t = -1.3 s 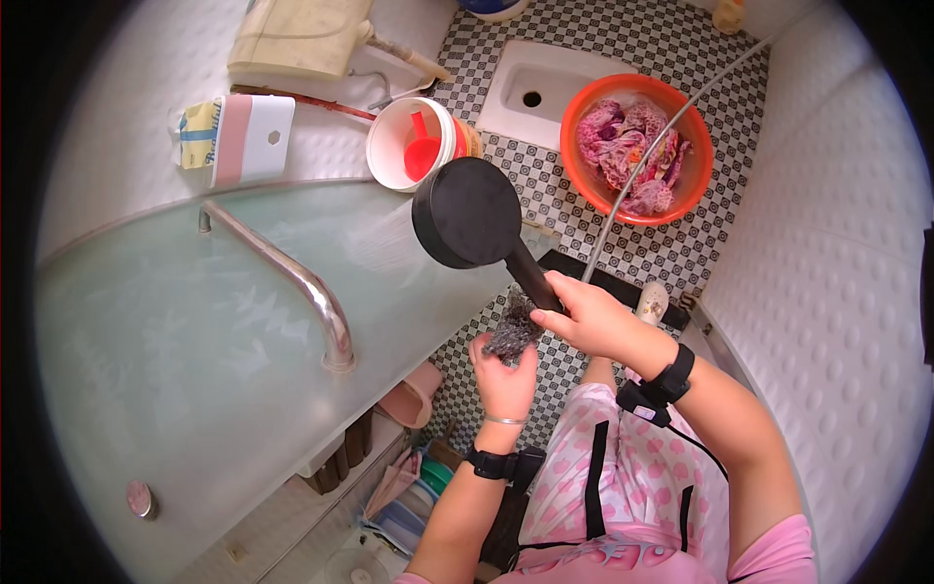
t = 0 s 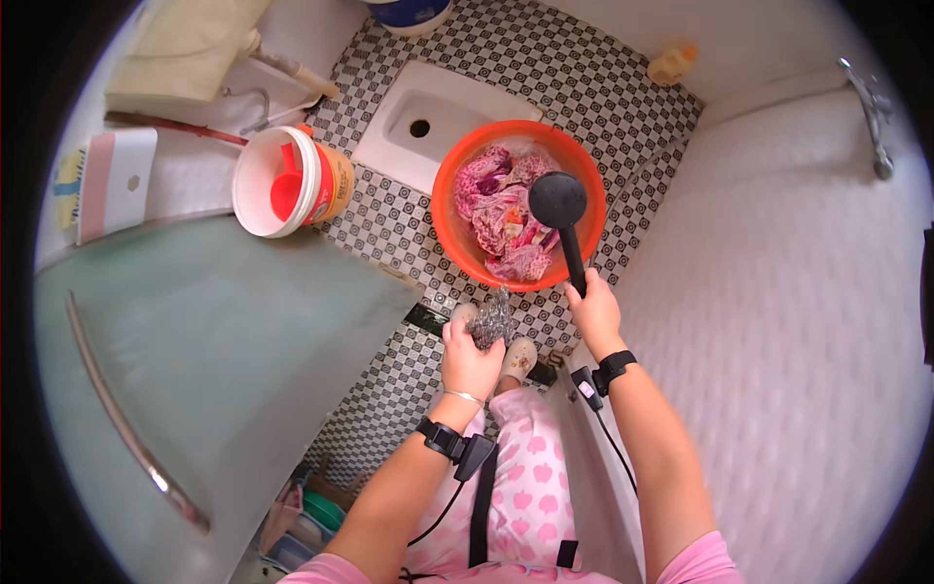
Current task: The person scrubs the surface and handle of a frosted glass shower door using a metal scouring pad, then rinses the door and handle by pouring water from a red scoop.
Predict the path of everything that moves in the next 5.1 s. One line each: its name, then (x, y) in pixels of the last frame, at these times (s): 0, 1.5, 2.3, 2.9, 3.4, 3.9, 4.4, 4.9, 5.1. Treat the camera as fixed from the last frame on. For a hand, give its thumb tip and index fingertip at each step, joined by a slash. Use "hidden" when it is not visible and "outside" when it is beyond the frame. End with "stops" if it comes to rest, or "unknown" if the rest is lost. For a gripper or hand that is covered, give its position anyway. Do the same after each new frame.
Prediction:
black shower head: (560, 213) (586, 67) stops
metal scouring pad: (492, 321) (545, 279) (556, 194) (316, 267) (244, 380) (257, 343) (219, 373) (191, 315) (200, 339)
orange basin of pink laundry: (518, 206) (548, 184) (449, 108) stops
frosted glass door with metal handle: (204, 380) (204, 380) (204, 380) (204, 380) (192, 451) (208, 434) (209, 448) stops
left hand: (497, 337)/(472, 320) (553, 304)/(525, 281) (579, 216)/(542, 208) (393, 349)/(393, 362) (353, 428)/(371, 426) (355, 415)/(365, 408) (361, 415)/(369, 409) (338, 405)/(349, 391) (333, 411)/(341, 392)
right hand: (567, 283)/(583, 276) (563, 274)/(572, 246) (579, 220)/(579, 170) (328, 284)/(308, 251) (268, 398)/(236, 380) (282, 375)/(244, 357) (246, 361)/(204, 378) (218, 332)/(188, 330) (233, 344)/(202, 343)

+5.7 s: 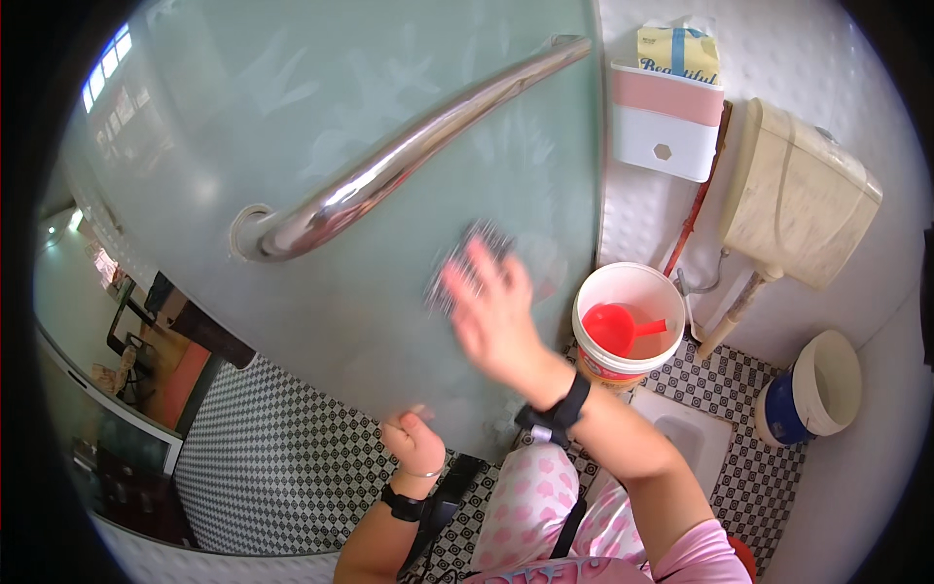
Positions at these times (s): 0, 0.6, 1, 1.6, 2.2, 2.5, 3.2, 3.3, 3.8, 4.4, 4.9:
metal scouring pad: (468, 266) (434, 241) (458, 312) (508, 291) (464, 368) (539, 282) (483, 341) (515, 291) (529, 282) (507, 320) (468, 373)
frosted glass door with metal handle: (379, 190) (374, 210) (373, 214) (377, 215) (387, 203) (389, 203) (400, 201) (398, 205) (397, 208) (382, 211) (380, 220)
right hand: (466, 307)/(454, 259) (428, 317)/(401, 269) (447, 357)/(434, 315) (480, 339)/(491, 291) (456, 396)/(455, 357) (512, 310)/(527, 273) (471, 370)/(470, 333) (498, 322)/(503, 285) (505, 312)/(513, 276) (494, 341)/(502, 304) (466, 393)/(459, 367)

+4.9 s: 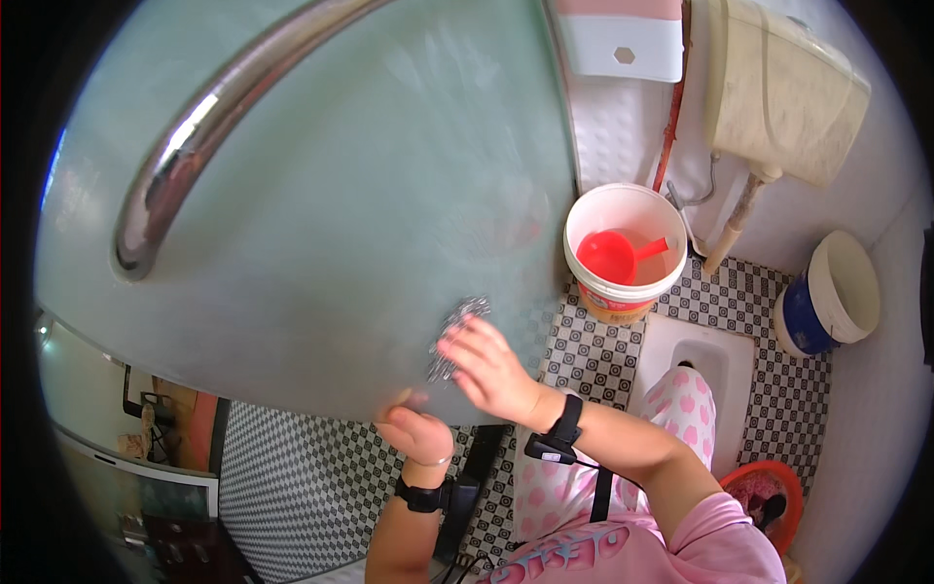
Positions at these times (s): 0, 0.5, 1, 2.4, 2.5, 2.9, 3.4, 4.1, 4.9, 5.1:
metal scouring pad: (457, 337) (466, 379) (481, 368) (498, 309) (479, 360) (503, 276) (518, 246) (477, 334) (523, 252) (509, 304)
frosted glass door with metal handle: (306, 190) (318, 216) (335, 241) (389, 237) (385, 239) (384, 243) (390, 241) (376, 234) (377, 201) (385, 199)
left hand: (394, 416)/(403, 390) (390, 412)/(400, 385) (391, 412)/(397, 379) (372, 405)/(382, 380) (370, 408)/(381, 382) (375, 406)/(381, 380) (379, 411)/(387, 383) (375, 419)/(386, 393) (387, 415)/(393, 391) (388, 416)/(397, 393)
right hand: (462, 360)/(444, 334) (459, 392)/(458, 377) (471, 383)/(472, 366) (493, 328)/(507, 287) (480, 376)/(479, 336) (493, 308)/(503, 272) (499, 268)/(520, 237) (473, 349)/(480, 307) (518, 266)/(535, 244) (500, 317)/(515, 283)

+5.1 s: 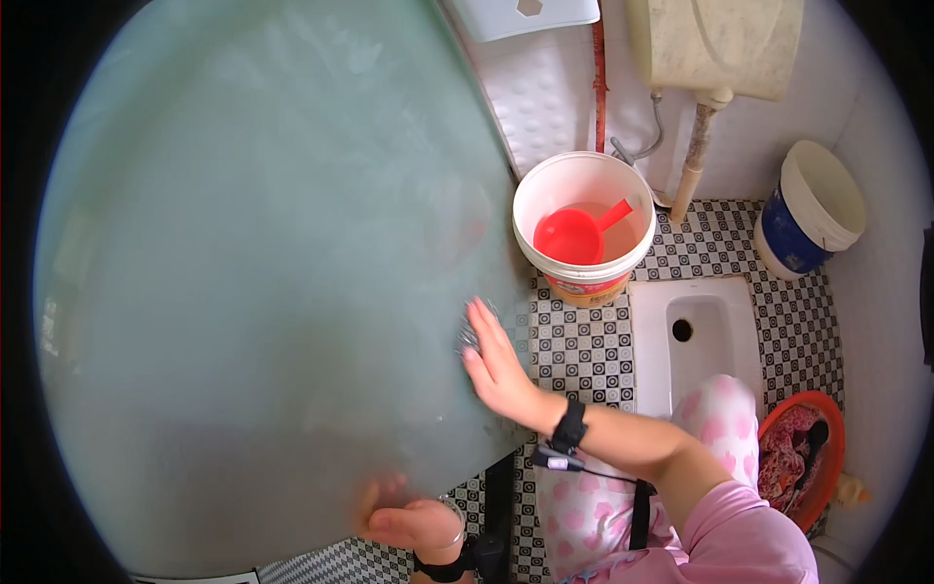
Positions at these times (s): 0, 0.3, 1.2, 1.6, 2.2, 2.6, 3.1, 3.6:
metal scouring pad: (473, 331) (476, 250) (467, 267) (489, 258) (498, 279) (509, 276) (520, 314) (515, 302)
frosted glass door with metal handle: (263, 263) (277, 244) (344, 231) (244, 210) stops
left hand: (371, 519)/(374, 483) (364, 523)/(369, 488) (460, 468)/(435, 466) (467, 417)/(443, 393) (467, 417)/(446, 390) (476, 413)/(455, 387) stops
right hand: (467, 350)/(473, 305) (478, 269)/(486, 240) (472, 287)/(473, 248) (486, 275)/(488, 240) (495, 286)/(495, 257) (502, 279)/(506, 256) (514, 317)/(518, 297) (512, 310)/(514, 284)

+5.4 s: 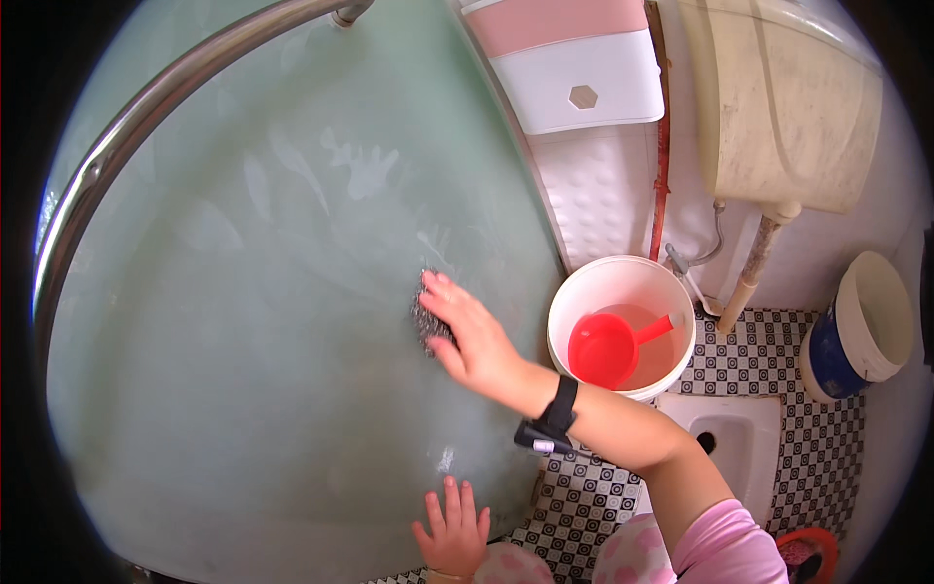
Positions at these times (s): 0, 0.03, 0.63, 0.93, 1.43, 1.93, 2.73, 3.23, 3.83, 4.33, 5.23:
metal scouring pad: (432, 315) (434, 303) (492, 238) (509, 347) (468, 337) (468, 352) (415, 243) (473, 331) (504, 352) (492, 333) (674, 464)
right hand: (440, 317)/(433, 269) (441, 313)/(434, 266) (477, 272)/(489, 230) (498, 366)/(505, 325) (472, 367)/(468, 325) (479, 369)/(471, 332) (428, 272)/(423, 217) (474, 355)/(474, 308) (505, 370)/(511, 338) (496, 352)/(507, 318) (679, 456)/(671, 447)

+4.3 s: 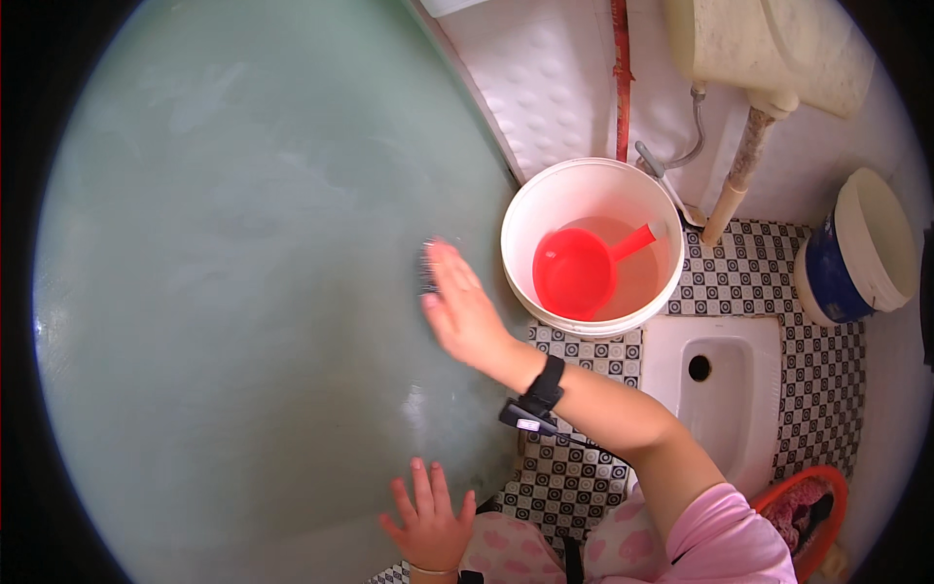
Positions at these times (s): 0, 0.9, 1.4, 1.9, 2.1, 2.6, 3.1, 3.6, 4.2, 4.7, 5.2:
metal scouring pad: (432, 269) (670, 399) (698, 415) (715, 410) (695, 399) (579, 394) (424, 210) (517, 296) (707, 468) (746, 555) (733, 561)
white bucket with red-orange label: (593, 248) (595, 250) (647, 256) (667, 263) stops
left hand: (463, 493)/(432, 469) (540, 291)/(537, 300) (670, 320)/(662, 331) (725, 404)/(705, 370) (686, 393)/(686, 381) (569, 412)/(560, 394) (470, 445)/(428, 408) (499, 449)/(445, 408) (702, 498)/(704, 425) (730, 572)/(761, 536) (725, 577)/(737, 559)
right hand: (440, 291)/(448, 248) (675, 389)/(664, 380) (702, 396)/(692, 387) (725, 394)/(722, 373) (699, 428)/(710, 374) (587, 402)/(569, 368) (422, 216)/(424, 170) (513, 308)/(507, 263) (745, 453)/(710, 433) (750, 561)/(761, 550) (768, 554)/(772, 555)

